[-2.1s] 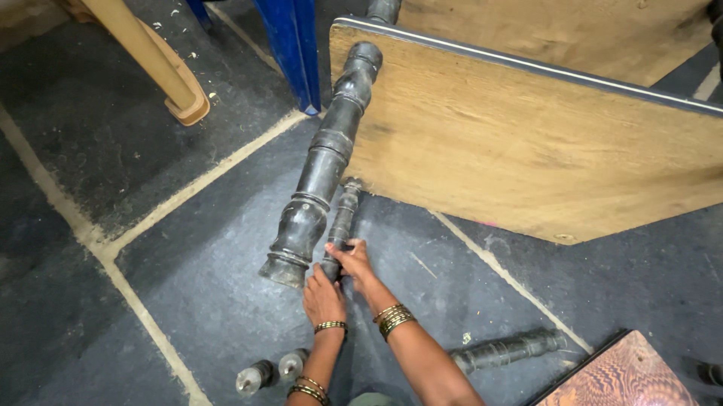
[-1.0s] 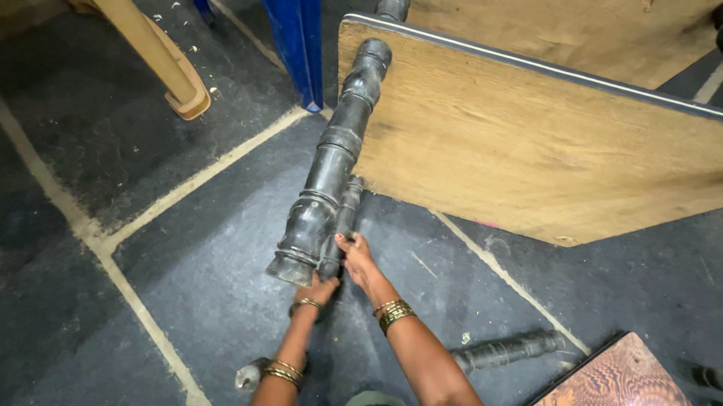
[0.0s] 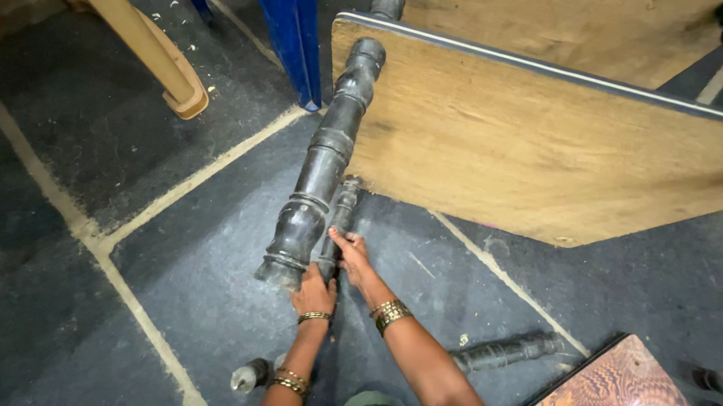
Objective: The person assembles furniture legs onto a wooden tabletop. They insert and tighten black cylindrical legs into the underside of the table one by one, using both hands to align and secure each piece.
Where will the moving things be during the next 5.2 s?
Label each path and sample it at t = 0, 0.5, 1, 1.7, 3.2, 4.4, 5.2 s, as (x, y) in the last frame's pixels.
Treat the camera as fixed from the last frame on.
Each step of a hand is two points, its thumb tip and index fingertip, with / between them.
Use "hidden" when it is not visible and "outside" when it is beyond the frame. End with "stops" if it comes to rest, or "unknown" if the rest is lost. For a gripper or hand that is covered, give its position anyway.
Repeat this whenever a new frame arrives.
left hand: (333, 281)/(315, 268) (335, 286)/(316, 272) (339, 285)/(326, 281) (334, 276)/(320, 270) (334, 279)/(329, 268) (334, 280)/(313, 270) (336, 282)/(309, 270)
right hand: (332, 232)/(334, 237) (328, 240)/(344, 235) (334, 238)/(333, 233) (333, 232)/(329, 224) (337, 229)/(334, 220) (331, 233)/(340, 224) (337, 228)/(330, 230)

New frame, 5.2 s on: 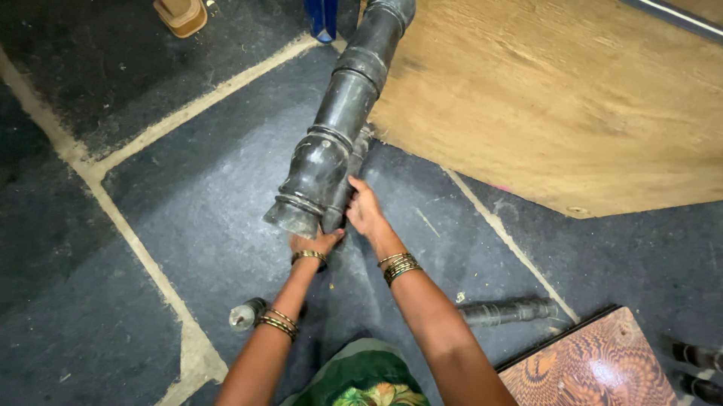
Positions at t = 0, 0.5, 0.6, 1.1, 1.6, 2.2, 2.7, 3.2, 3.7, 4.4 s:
left hand: (341, 232)/(316, 217) (345, 234)/(322, 217) (341, 228)/(321, 212) (343, 232)/(320, 223) (336, 229)/(326, 210) (340, 237)/(318, 217) (342, 233)/(335, 234) (342, 238)/(320, 213) (340, 267)/(318, 210) (348, 247)/(313, 218)
right hand: (350, 177)/(341, 179) (338, 180)/(356, 175) (335, 180)/(343, 179) (337, 185)/(351, 179) (347, 185)/(343, 176) (346, 185)/(346, 185) (342, 187)/(347, 182) (348, 181)/(346, 177) (345, 179)/(335, 177) (338, 189)/(340, 190)

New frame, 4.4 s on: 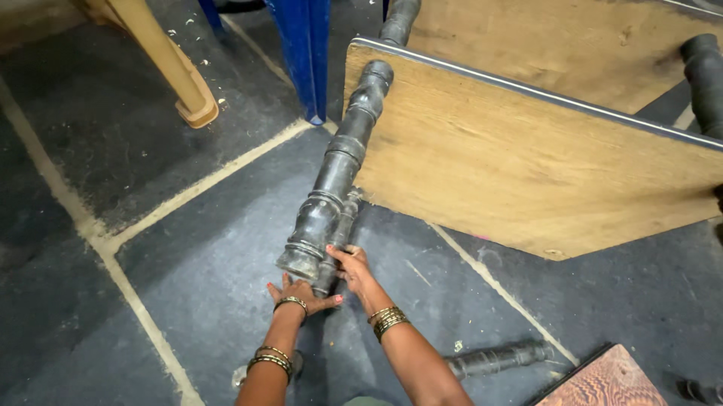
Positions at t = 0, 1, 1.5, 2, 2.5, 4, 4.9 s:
right hand: (329, 250)/(332, 250) (343, 238)/(338, 237) (343, 233)/(334, 237) (337, 240)/(343, 243) (347, 240)/(344, 240) (344, 232)/(338, 237) (342, 236)/(341, 237)

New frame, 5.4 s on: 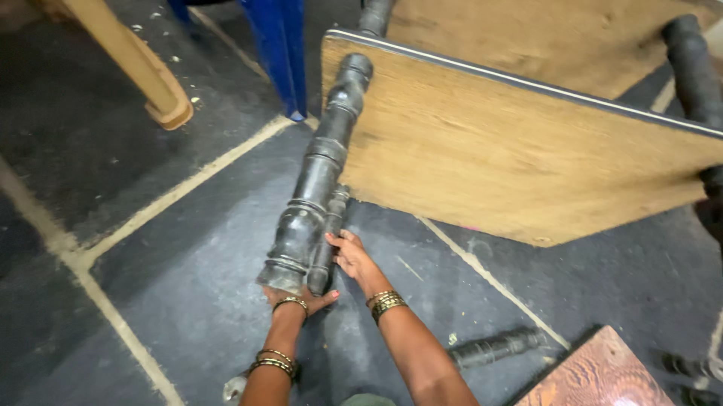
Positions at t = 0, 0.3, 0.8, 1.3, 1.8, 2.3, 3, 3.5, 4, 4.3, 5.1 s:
left hand: (340, 297)/(301, 273) (341, 297)/(300, 292) (345, 306)/(301, 289) (330, 286)/(301, 287) (324, 280)/(306, 271) (304, 268)/(311, 270) (328, 267)/(292, 257) (324, 268)/(304, 259) (311, 255)/(315, 258) (321, 257)/(323, 267) (320, 270)/(311, 276)
right hand: (327, 235)/(327, 232) (327, 239)/(329, 239) (405, 270)/(425, 254) (395, 296)/(428, 257) stops

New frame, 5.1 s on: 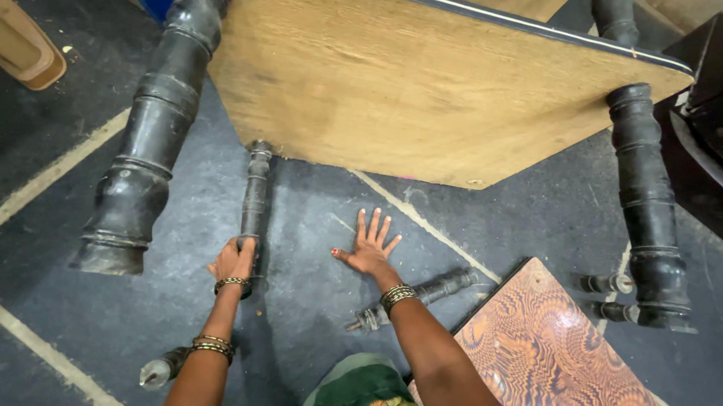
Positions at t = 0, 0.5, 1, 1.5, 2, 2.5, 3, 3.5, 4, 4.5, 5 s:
left hand: (252, 239)/(245, 246) (257, 245)/(228, 237) (248, 242)/(231, 237) (260, 240)/(232, 240) (253, 244)/(232, 243) (238, 239)/(249, 243) (262, 253)/(227, 238) (242, 258)/(226, 233) (259, 255)/(234, 234) (256, 250)/(239, 240) (256, 249)/(230, 237)

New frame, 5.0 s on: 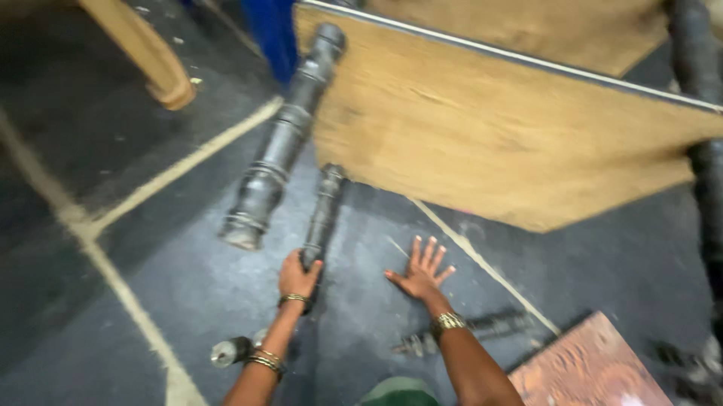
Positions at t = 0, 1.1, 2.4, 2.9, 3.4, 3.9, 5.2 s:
black turned table leg: (288, 132) (305, 122) (308, 124) (310, 125) (307, 135) (316, 140) (329, 123)
left hand: (318, 260)/(297, 247) (303, 212)/(261, 155) (306, 204)/(272, 150) (298, 196)/(290, 152) (300, 209)/(300, 175) (309, 217)/(318, 175) (337, 236)/(284, 179)
right hand: (385, 274)/(419, 238) (388, 271)/(421, 237) (385, 271)/(419, 237) (386, 269)/(420, 238) (386, 269)/(420, 237) (387, 268)/(421, 238) (312, 184)/(300, 166)

